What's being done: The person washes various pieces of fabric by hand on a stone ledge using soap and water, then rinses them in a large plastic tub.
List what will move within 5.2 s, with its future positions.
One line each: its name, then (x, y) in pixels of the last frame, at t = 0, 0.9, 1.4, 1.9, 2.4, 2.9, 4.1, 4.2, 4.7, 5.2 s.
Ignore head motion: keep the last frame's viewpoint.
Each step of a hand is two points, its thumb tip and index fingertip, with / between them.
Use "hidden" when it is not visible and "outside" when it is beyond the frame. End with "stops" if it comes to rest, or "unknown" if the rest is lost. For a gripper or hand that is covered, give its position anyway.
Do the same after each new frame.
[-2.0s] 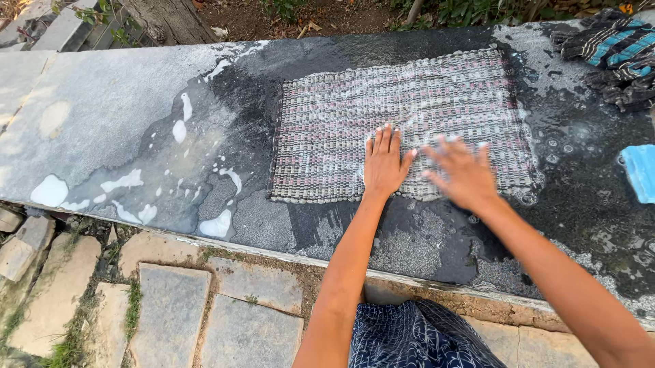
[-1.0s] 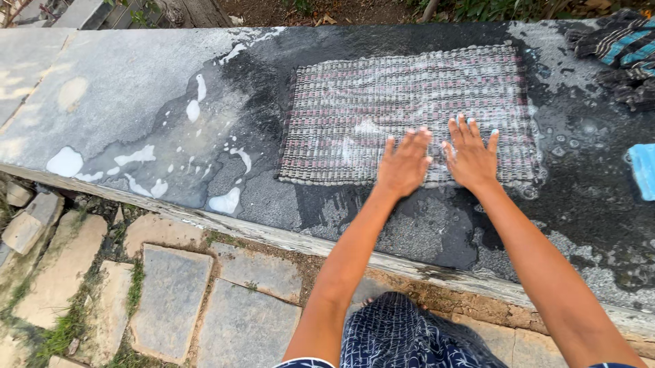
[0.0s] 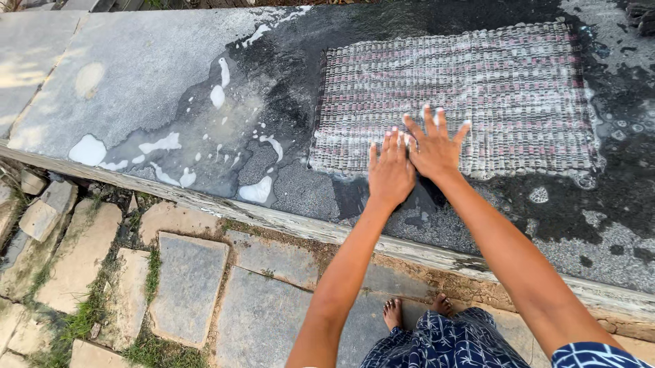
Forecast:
grey and pink woven mat: (450, 102) (450, 102) (450, 102) (450, 102) (450, 102) (450, 102) (450, 102) (459, 102) (440, 119) outside
left hand: (405, 160)/(392, 135) (362, 131)/(343, 108) (368, 110)/(354, 90) (361, 95)/(345, 76) (367, 88)/(353, 67) (374, 73)/(359, 54) (359, 45)/(338, 40) (360, 49)/(337, 46) (395, 63)/(383, 50) outside
right hand: (411, 137)/(412, 115) (411, 133)/(404, 113) (421, 117)/(424, 95) (421, 101)/(420, 82) (427, 89)/(420, 72) (426, 88)/(423, 69) (548, 40)/(576, 21) (537, 42)/(569, 24) (436, 58)/(457, 43) unknown

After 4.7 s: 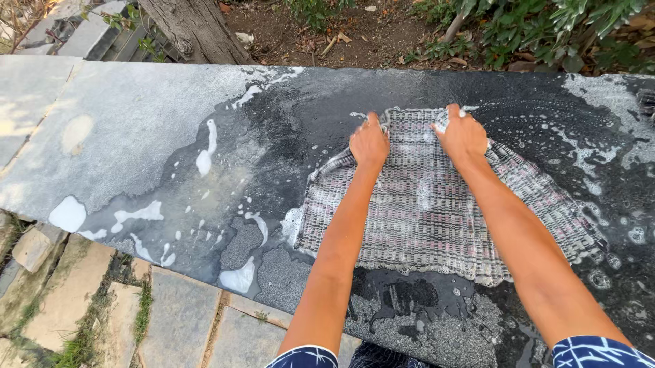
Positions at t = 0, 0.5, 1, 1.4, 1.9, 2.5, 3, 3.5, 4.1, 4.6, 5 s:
grey and pink woven mat: (435, 199) (431, 67) (431, 150) (432, 167) (442, 197) (454, 193) stops
left hand: (386, 131)/(373, 117) (334, 9)/(320, 0) (341, 190)/(355, 193) (331, 219)/(344, 215) (346, 265)/(348, 257) (437, 225)/(435, 198) (413, 197)/(413, 174) (417, 190)/(410, 176) (409, 164)/(397, 150) (407, 161)/(400, 139) (406, 160)/(398, 136)

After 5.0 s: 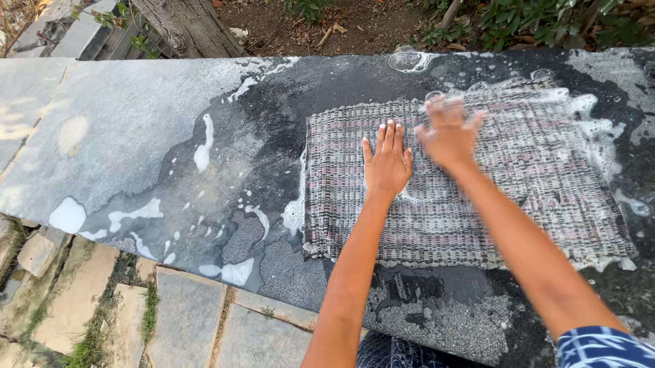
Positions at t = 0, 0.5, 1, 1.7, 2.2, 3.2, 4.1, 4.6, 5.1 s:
left hand: (407, 151)/(398, 127) (408, 154)/(399, 130) (428, 148)/(417, 123) (416, 151)/(408, 127) (423, 172)/(410, 144) (379, 224)/(363, 196) (404, 247)/(392, 214) (431, 218)/(424, 192) (423, 191)/(414, 166)
right hand: (429, 122)/(438, 104) (457, 125)/(466, 107) (445, 124)/(446, 103) (444, 126)/(443, 105) (442, 125)/(441, 105) (419, 199)/(423, 173) (428, 232)/(432, 202) (435, 223)/(448, 195) (512, 230)/(529, 206)

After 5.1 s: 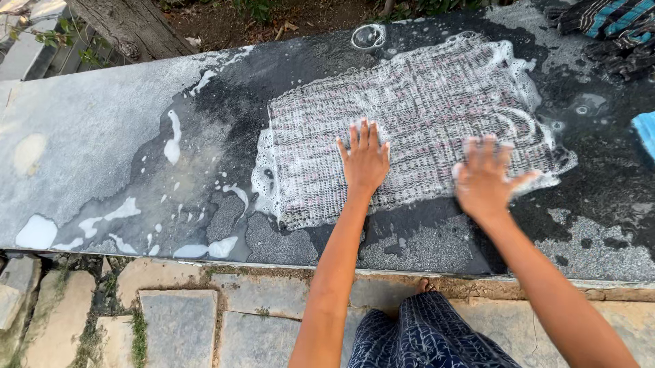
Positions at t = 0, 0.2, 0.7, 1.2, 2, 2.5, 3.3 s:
grey and pink woven mat: (409, 133) (409, 133) (409, 133) (403, 142) (384, 116) (355, 74) (378, 109)
left hand: (384, 143)/(373, 123) (391, 142)/(381, 122) (367, 121)/(349, 106) (303, 111)/(276, 108) (367, 37)/(360, 33) (375, 105)/(363, 87) (396, 143)/(373, 131)
right hand: (460, 160)/(472, 139) (405, 155)/(401, 136) (425, 122)/(427, 101) (464, 73)/(485, 47) (369, 54)/(369, 29) (396, 72)/(388, 77) (408, 140)/(395, 141)

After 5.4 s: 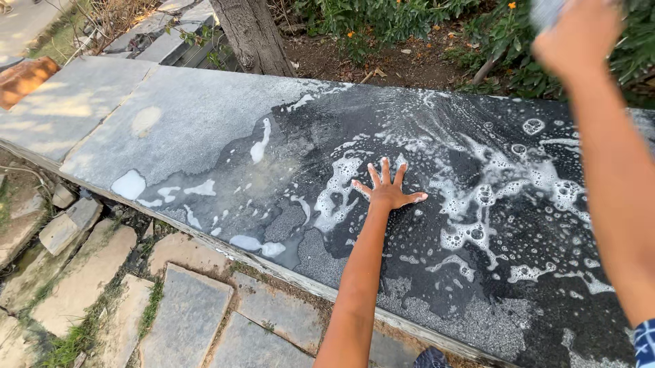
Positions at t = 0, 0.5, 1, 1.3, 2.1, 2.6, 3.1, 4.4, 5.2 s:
grey and pink woven mat: hidden (533, 121) (460, 115) (458, 149) (489, 158) (489, 158) (513, 143) hidden hidden
left hand: (427, 196)/(403, 164) (428, 193)/(404, 161) (428, 195)/(405, 164) (427, 194)/(404, 163) (426, 194)/(404, 165) (431, 196)/(410, 166) stops

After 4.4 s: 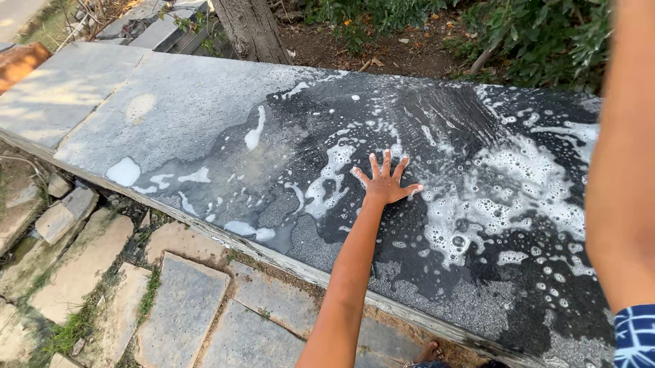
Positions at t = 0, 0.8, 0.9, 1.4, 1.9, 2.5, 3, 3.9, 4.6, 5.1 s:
grey and pink woven mat: hidden hidden hidden (435, 127) (415, 136) (415, 91) (314, 110) (366, 122) (452, 119) (490, 123)
left hand: (422, 188)/(405, 159) (426, 191)/(405, 158) (423, 193)/(402, 159) (426, 166)/(410, 156) (367, 137)/(373, 135) (378, 152)/(391, 120) (278, 75)/(275, 73) (324, 106)/(319, 102) (419, 173)/(434, 151) (463, 50)/(508, 57)

